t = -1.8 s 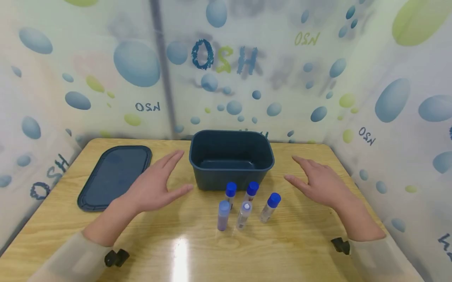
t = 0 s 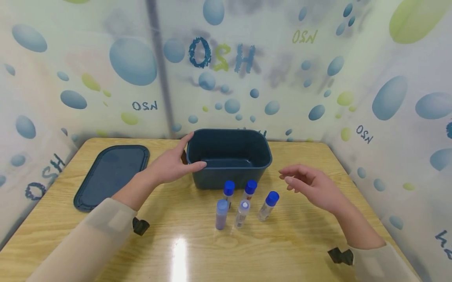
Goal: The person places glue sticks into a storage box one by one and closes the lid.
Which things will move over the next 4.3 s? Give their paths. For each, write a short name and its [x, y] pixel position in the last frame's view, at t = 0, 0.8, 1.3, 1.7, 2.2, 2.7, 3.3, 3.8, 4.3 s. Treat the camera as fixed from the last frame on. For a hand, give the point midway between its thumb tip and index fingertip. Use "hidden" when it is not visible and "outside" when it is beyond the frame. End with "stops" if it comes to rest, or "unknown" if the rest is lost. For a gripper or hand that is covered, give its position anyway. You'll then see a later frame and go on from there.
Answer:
clear glue stick with blue cap: [268, 206] [268, 206] [268, 206] [269, 206] [273, 201] [279, 193] [282, 181] [277, 165] [262, 146]
right hand: [280, 177] [268, 199] [267, 202] [268, 200] [274, 194] [280, 184] [282, 171] [278, 153] [263, 133]

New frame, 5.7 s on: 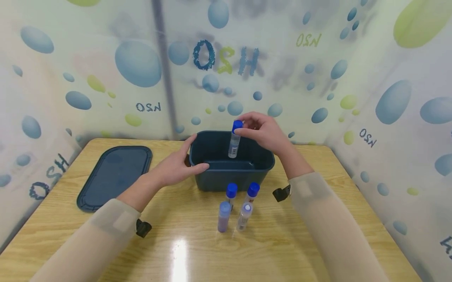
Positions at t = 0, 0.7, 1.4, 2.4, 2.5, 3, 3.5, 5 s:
clear glue stick with blue cap: [235, 139] [224, 143] [218, 147] [215, 154] stops
right hand: [233, 127] [221, 131] [215, 137] [211, 145] stops

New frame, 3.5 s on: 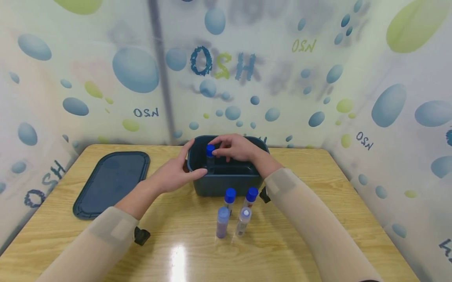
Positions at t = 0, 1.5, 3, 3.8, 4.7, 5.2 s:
right hand: [207, 149] [208, 149] [230, 141] [257, 178] [262, 202] [251, 194]

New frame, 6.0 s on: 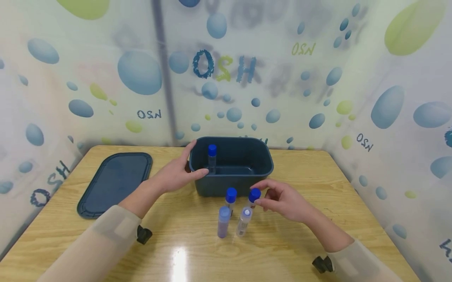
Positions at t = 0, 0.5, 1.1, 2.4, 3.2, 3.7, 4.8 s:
blue-capped glue stick with red and blue label: [252, 202] [259, 206] [267, 201] [259, 159] [245, 143] [235, 148] [228, 152]
right hand: [250, 197] [258, 198] [266, 193] [259, 147] [244, 129] [233, 135] [223, 141]

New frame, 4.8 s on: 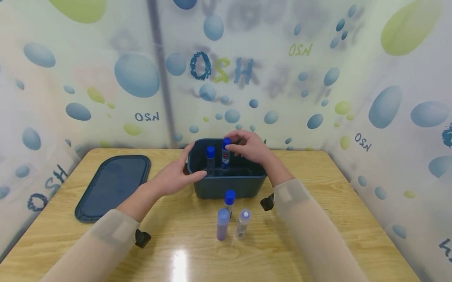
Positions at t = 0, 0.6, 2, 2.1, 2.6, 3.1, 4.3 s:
right hand: [221, 142] [221, 150] stops

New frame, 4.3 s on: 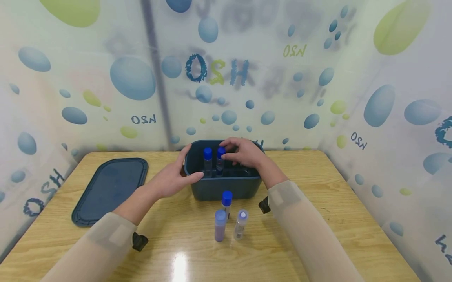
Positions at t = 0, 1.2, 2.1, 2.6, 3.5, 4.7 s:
right hand: [217, 152] [226, 139] [248, 183] [254, 208] [238, 217] [240, 219]

